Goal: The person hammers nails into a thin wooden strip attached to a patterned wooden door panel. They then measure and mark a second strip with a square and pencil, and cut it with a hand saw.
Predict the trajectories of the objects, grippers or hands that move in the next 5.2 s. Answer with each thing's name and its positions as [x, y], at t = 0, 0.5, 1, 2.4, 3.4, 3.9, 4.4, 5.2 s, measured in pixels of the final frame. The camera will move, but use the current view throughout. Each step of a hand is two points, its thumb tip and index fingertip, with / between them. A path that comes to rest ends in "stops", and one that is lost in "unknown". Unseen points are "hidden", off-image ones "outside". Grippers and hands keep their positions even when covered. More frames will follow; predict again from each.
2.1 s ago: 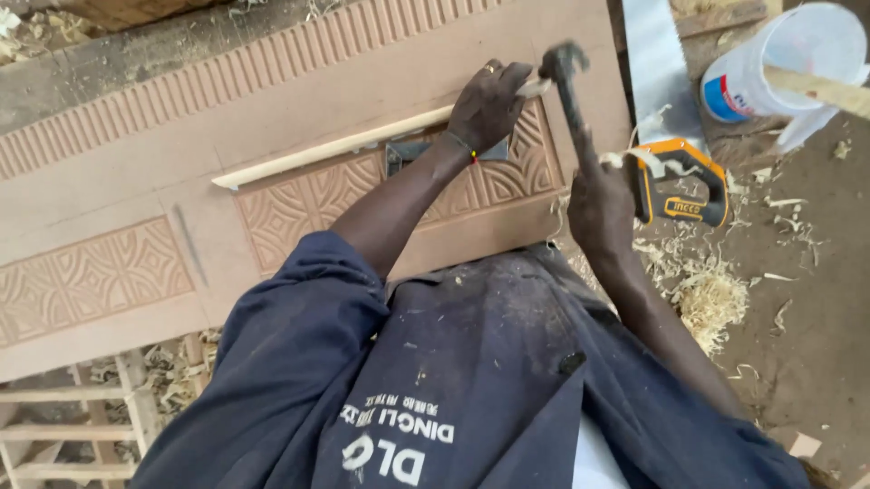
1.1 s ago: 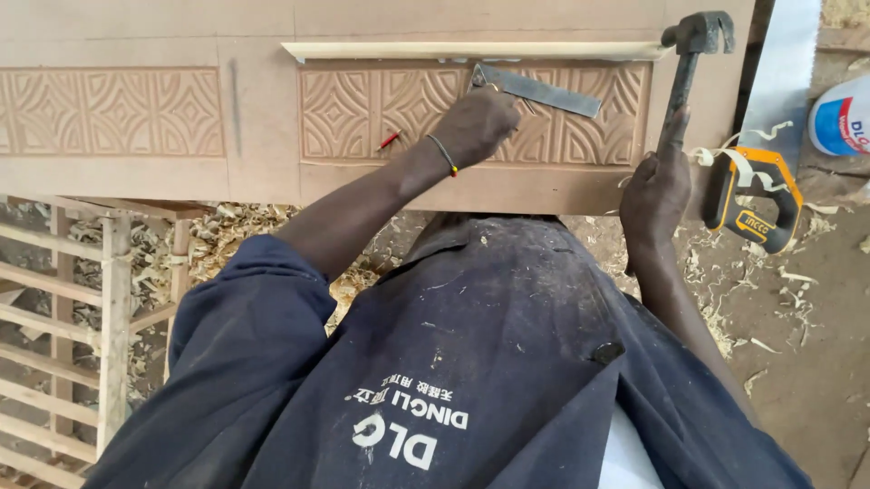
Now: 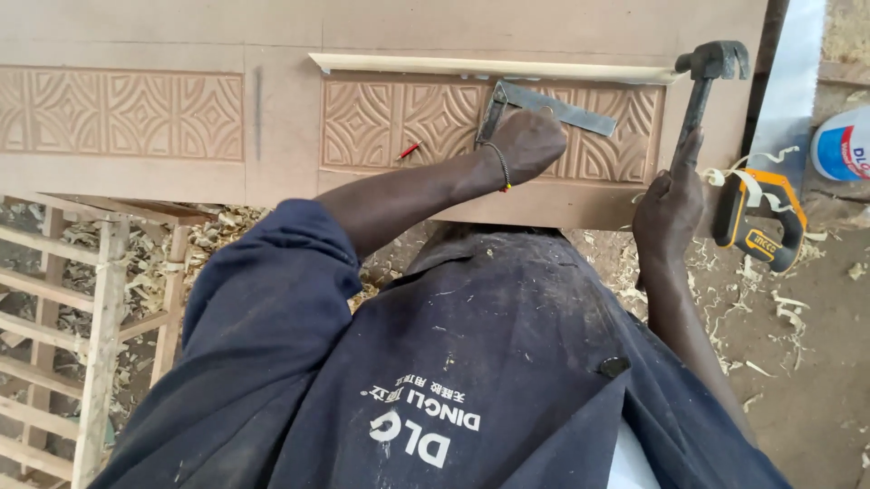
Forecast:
claw hammer: [696, 109] [694, 109] [669, 107] [549, 111] [562, 83] [567, 93] [570, 99] [554, 87]
left hand: [548, 145]/[543, 151] [530, 70]/[520, 73] [512, 59]/[511, 37] [500, 72]/[510, 46] [504, 66]/[509, 40] [475, 78]/[479, 45] [464, 82]/[469, 62] [460, 76]/[469, 67]
right hand: [667, 177]/[700, 131] [672, 179]/[701, 137] [645, 183]/[679, 131] [555, 166]/[562, 113] [564, 156]/[580, 104] [576, 168]/[583, 114] [572, 167]/[587, 117] [566, 154]/[570, 102]

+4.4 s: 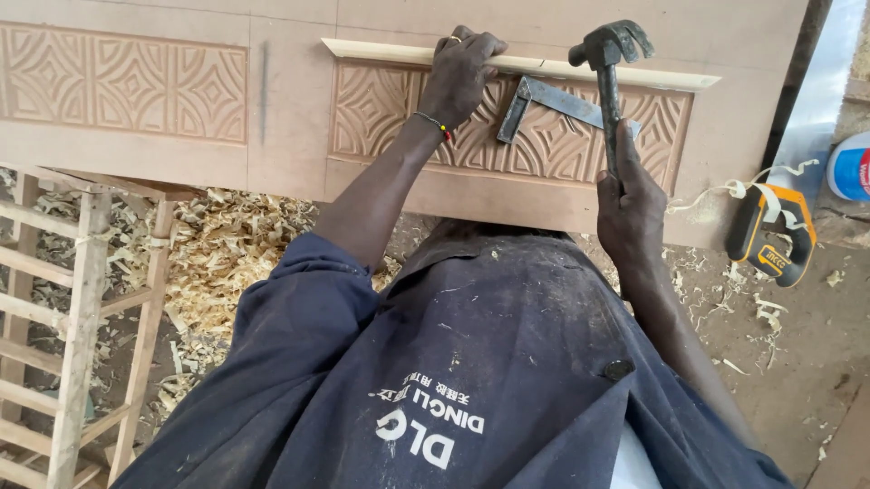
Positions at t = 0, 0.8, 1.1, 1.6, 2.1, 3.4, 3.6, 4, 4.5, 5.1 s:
claw hammer: [609, 101] [591, 86] [641, 79] [602, 89] [572, 87] [614, 94] [614, 94] [614, 94] [611, 88] [464, 68]
small nail: hidden hidden hidden hidden hidden hidden [534, 131] [492, 145] hidden hidden
left hand: [492, 72]/[501, 51] [489, 65]/[500, 57] [493, 73]/[501, 55] [495, 72]/[499, 55] [500, 66]/[499, 54] [526, 153]/[523, 139] [534, 151]/[531, 133] [493, 146]/[488, 128] [315, 33]/[307, 15] [327, 33]/[331, 16]
right hand: [607, 174]/[629, 123] [599, 159]/[611, 104] [620, 159]/[654, 128] [602, 164]/[607, 112] [583, 158]/[590, 103] [560, 147]/[566, 152] [551, 128]/[544, 131] [499, 143]/[509, 130] [618, 157]/[627, 139] [459, 132]/[473, 80]

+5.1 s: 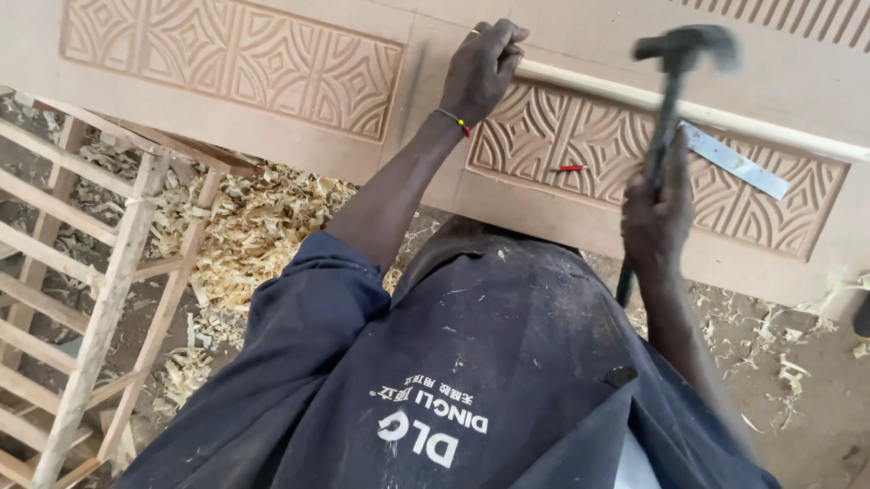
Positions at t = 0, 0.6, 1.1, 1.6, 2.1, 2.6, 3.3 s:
claw hammer: [667, 111] [561, 93] [578, 92] [569, 97] [575, 83] [550, 95] [550, 95]
left hand: [510, 50]/[521, 34] [509, 61]/[517, 35] [494, 62]/[506, 15] [490, 59]/[503, 38] [493, 59]/[502, 43] [489, 66]/[503, 43] [491, 58]/[503, 34]
right hand: [644, 173]/[680, 127] [565, 159]/[579, 106] [575, 161]/[598, 108] [568, 166]/[589, 114] [573, 160]/[582, 105] [554, 163]/[564, 113] [558, 161]/[561, 110]

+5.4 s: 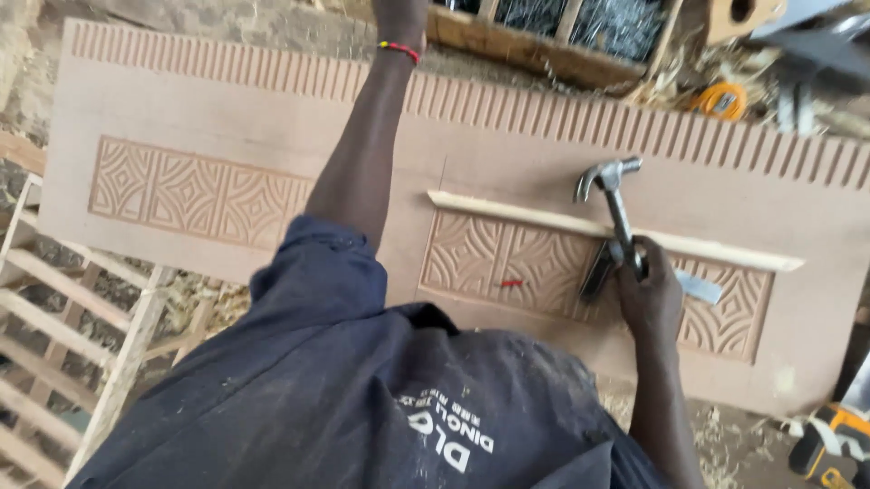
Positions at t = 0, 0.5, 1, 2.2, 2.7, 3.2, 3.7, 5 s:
claw hammer: [618, 217] [620, 215] [586, 238] [505, 230] [513, 234] [655, 261] [717, 320] [835, 359]
long steel nail: hidden [410, 167] [428, 200] [452, 201] [451, 203] [456, 175] [630, 224] [695, 223]
right hand: [621, 264]/[637, 237] [622, 258]/[636, 242] [582, 286]/[590, 253] [521, 281]/[522, 243] [523, 277]/[518, 242] [636, 317]/[666, 286] [684, 364]/[725, 343] [776, 396]/[837, 386]

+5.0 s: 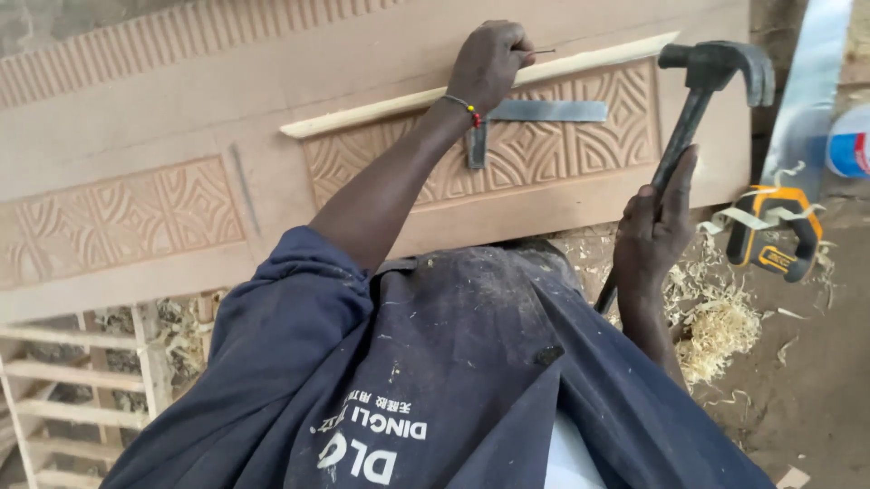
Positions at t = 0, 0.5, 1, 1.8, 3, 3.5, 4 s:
claw hammer: [687, 128] [754, 94] outside outside [612, 1] stops
long steel nail: [538, 52] [628, 41] [646, 44] outside hidden hidden hidden
left hand: [530, 62]/[524, 63] [627, 44]/[625, 50] [624, 40]/[625, 51] [551, 15]/[549, 22] [452, 49]/[428, 29] [452, 53]/[438, 25] [449, 50]/[437, 26]
right hand: [650, 191]/[696, 154] [721, 155]/[772, 113] [810, 143]/outside [700, 36]/outside unknown

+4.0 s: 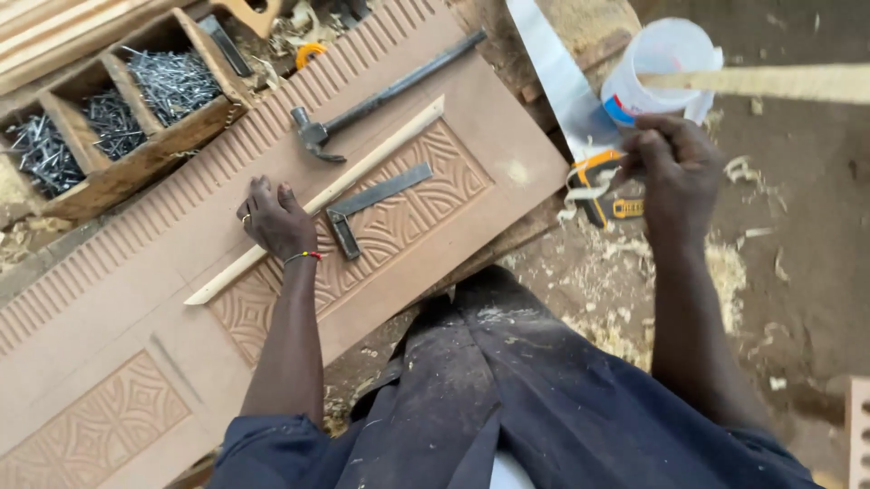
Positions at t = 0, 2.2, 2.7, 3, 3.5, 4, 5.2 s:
long thin wooden strip: hidden [264, 336] [308, 301] [275, 314] [289, 354] [330, 331] [302, 353]
left hand: [280, 187]/[262, 176] [140, 362]/[146, 354] [248, 301]/[247, 306] [267, 299]/[274, 300] [241, 359]/[246, 363] [267, 363]/[276, 381] [329, 337]/[327, 332]
right hand: [643, 128]/[633, 119] [502, 245]/[506, 241] [559, 252]/[540, 241] unknown

